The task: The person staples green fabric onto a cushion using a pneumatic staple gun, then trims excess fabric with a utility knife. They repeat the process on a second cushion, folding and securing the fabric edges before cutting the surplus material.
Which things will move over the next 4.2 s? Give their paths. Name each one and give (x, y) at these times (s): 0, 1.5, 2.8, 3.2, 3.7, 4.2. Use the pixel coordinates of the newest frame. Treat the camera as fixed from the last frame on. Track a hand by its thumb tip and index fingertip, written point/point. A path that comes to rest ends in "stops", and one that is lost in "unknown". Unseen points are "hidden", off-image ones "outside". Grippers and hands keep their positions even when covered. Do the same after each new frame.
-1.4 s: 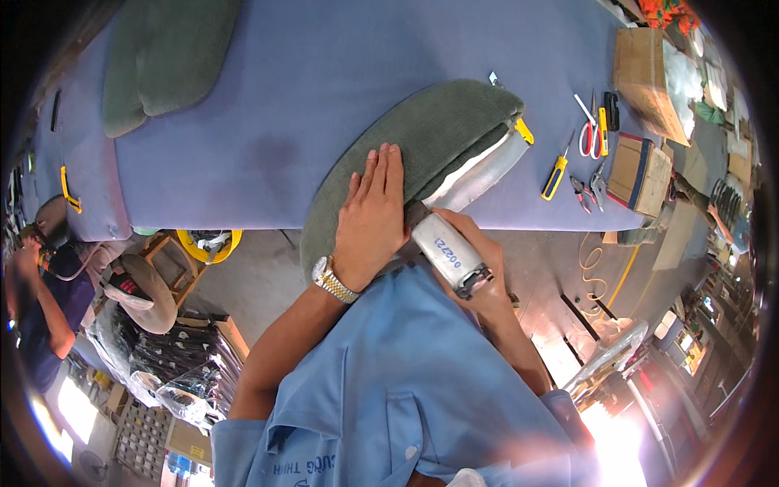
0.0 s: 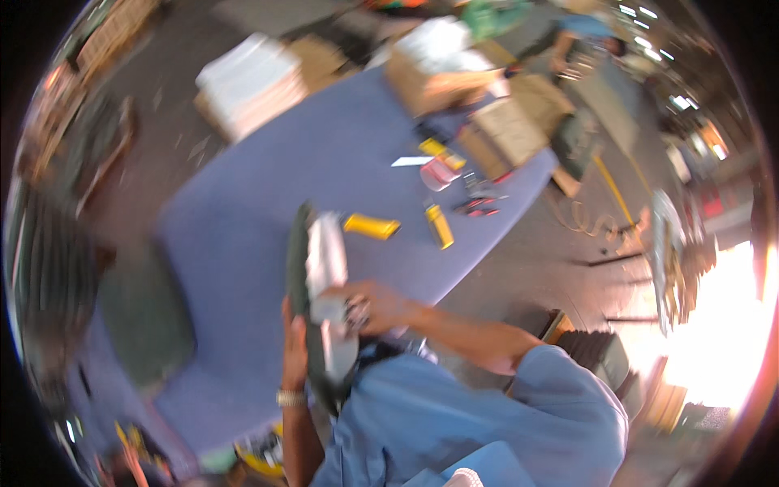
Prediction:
silver pneumatic staple gun: (341, 310) (368, 327) (360, 327) (371, 335) (368, 329) (366, 326)
left hand: (298, 322)/(289, 298) (336, 340)/(292, 309) (341, 339)/(296, 313) (345, 348)/(296, 319) (347, 340)/(303, 315) (346, 344)/(304, 312)
right hand: (347, 336)/(324, 300) (366, 341)/(341, 311) (360, 341)/(335, 316) (377, 356)/(354, 322) (370, 344)/(349, 322) (370, 343)/(348, 321)

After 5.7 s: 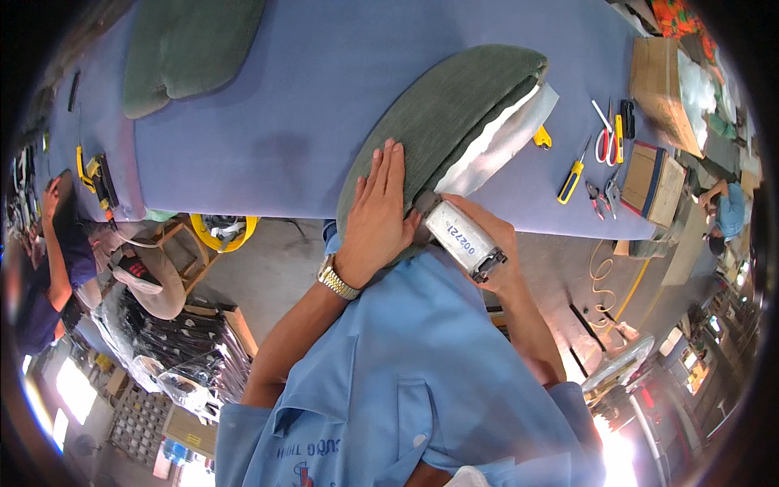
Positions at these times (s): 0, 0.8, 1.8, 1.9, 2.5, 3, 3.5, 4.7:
green cushion with open edge: (441, 136) (443, 134) (417, 130) (419, 131) (427, 132) (430, 127) (430, 126) (427, 141)
silver pneumatic staple gun: (460, 239) (456, 247) (454, 204) (457, 205) (460, 204) (451, 240) (448, 238) (463, 253)
left hand: (410, 212)/(397, 143) (403, 215)/(387, 143) (367, 168)/(376, 140) (368, 168)/(376, 139) (398, 200)/(381, 148) (404, 217)/(368, 161) (404, 222)/(370, 160) (419, 226)/(393, 162)
right hand: (449, 256)/(448, 195) (445, 271)/(446, 205) (443, 228)/(428, 177) (446, 229)/(430, 179) (451, 232)/(434, 179) (469, 281)/(437, 193) (442, 272)/(433, 197) (446, 267)/(441, 216)

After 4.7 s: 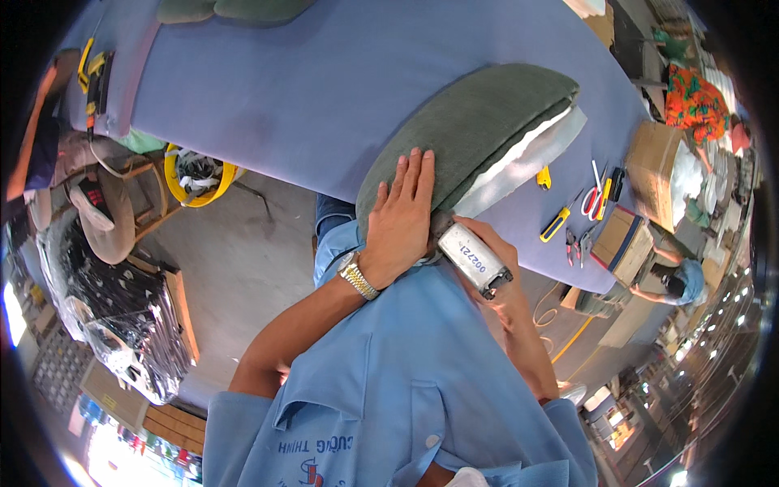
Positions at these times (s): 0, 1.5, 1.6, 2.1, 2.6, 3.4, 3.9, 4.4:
silver pneumatic staple gun: (472, 257) (453, 261) (450, 263) (449, 271) (442, 260) (440, 267) (433, 273) (487, 277)
left hand: (426, 224)/(427, 154) (401, 231)/(387, 162) (398, 234)/(384, 167) (388, 231)/(394, 181) (379, 228)/(394, 188) (388, 233)/(383, 181) (384, 242)/(390, 189) (408, 235)/(374, 178)
right hand: (454, 266)/(458, 218) (463, 292)/(438, 214) (459, 292)/(437, 213) (454, 299)/(435, 218) (442, 289)/(427, 218) (424, 269)/(427, 222) (421, 283)/(421, 228) (467, 282)/(478, 240)

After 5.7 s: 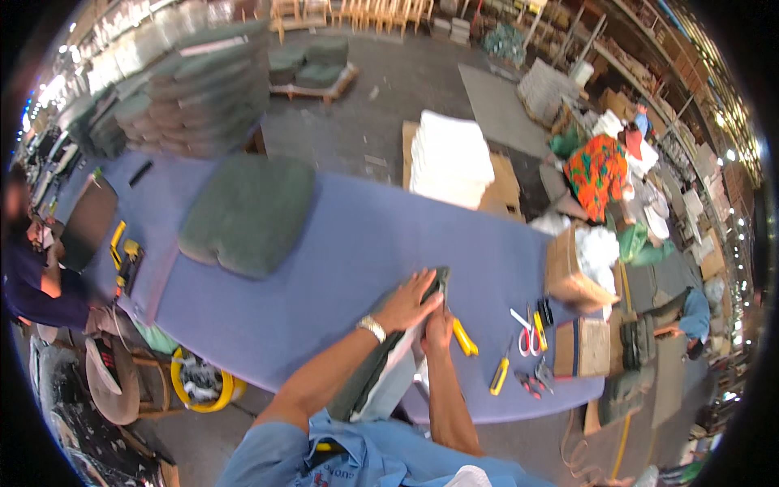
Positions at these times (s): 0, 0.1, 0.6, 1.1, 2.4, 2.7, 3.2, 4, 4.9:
green cushion with open edge: (387, 349) (390, 335) (371, 304) (361, 351) (387, 352) (384, 343) (388, 333) stops
large yellow utility knife: (464, 337) (464, 337) (464, 337) (464, 337) (473, 318) (472, 328) (454, 298) (435, 287) (430, 320)
left hand: (441, 299)/(433, 270) (437, 285)/(427, 251) (336, 343)/(303, 283) (332, 417)/(314, 393) (427, 308)/(437, 285) (420, 287)/(416, 269) (416, 260)/(410, 266) (412, 255)/(407, 261) (412, 252)/(406, 258)
right hand: (441, 296)/(428, 291) (444, 281)/(430, 276) (350, 282)/(344, 281) (397, 300)/(388, 289) (477, 321)/(462, 307) (474, 307)/(468, 301) (446, 279)/(450, 270) (428, 273)/(434, 262) (424, 304)/(432, 291)

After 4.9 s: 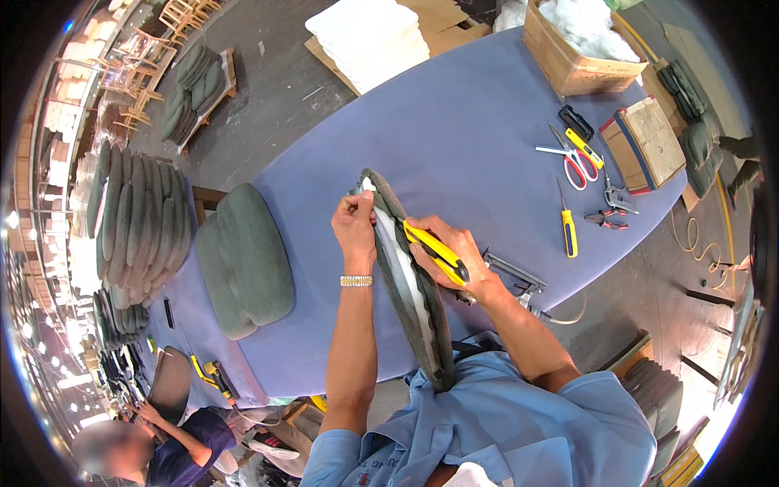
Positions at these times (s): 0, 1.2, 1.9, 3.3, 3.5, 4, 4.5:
large yellow utility knife: (436, 252) (421, 224) (435, 229) (458, 312) (471, 340) (470, 341) (466, 346)
strip of green fabric: hidden hidden hidden (399, 228) (409, 231) (418, 252) (448, 266)
left hand: (367, 190)/(368, 200) (368, 195)/(368, 203) (390, 182)/(373, 188) (388, 157)/(381, 169) (413, 144)/(404, 158) (434, 263)/(396, 272) (444, 261)/(430, 268)
right hand: (415, 245)/(414, 223) (399, 220)/(399, 198) (410, 222)/(410, 203) (435, 307)/(435, 283) (448, 332)/(449, 309) stops

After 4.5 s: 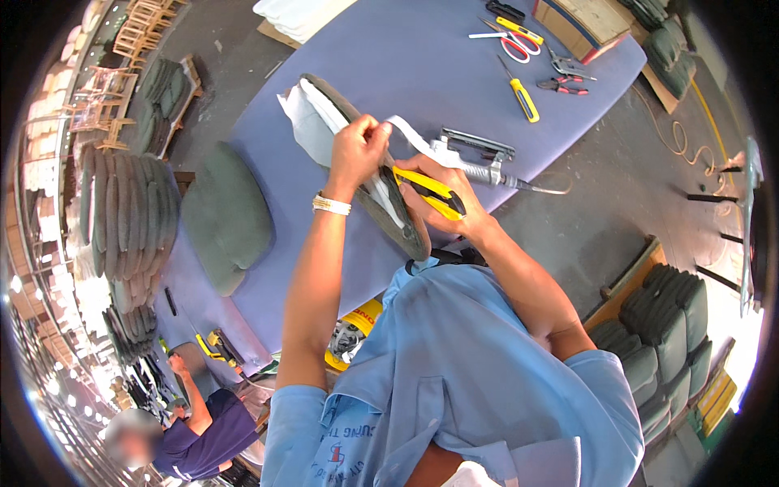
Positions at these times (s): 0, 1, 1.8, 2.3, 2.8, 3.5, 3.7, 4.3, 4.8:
green cushion with open edge: (355, 164) (363, 174) (313, 242) (313, 242) (313, 242) (317, 222) (315, 217) (297, 197) (318, 201)
large yellow utility knife: (428, 194) (421, 288) (356, 306) (304, 323) (334, 309) (469, 121) (441, 99) stops
strip of green fabric: (397, 131) (384, 159) (297, 219) (324, 375) hidden hidden hidden hidden hidden
left hand: (390, 125)/(380, 138) (375, 121)/(373, 137) (288, 233)/(292, 226) (310, 377)/(313, 376) (347, 348)/(347, 345) (355, 271)/(376, 269) (357, 270)/(372, 271) (404, 263)/(381, 260) (418, 303)/(390, 292)
right hand: (406, 190)/(402, 169) (418, 263)/(418, 240) (408, 260)/(403, 241) (352, 267)/(339, 249) (387, 253)/(378, 233) (491, 130)/(508, 121) (479, 107)/(488, 95) (388, 132)/(383, 120) (349, 111)/(336, 91)

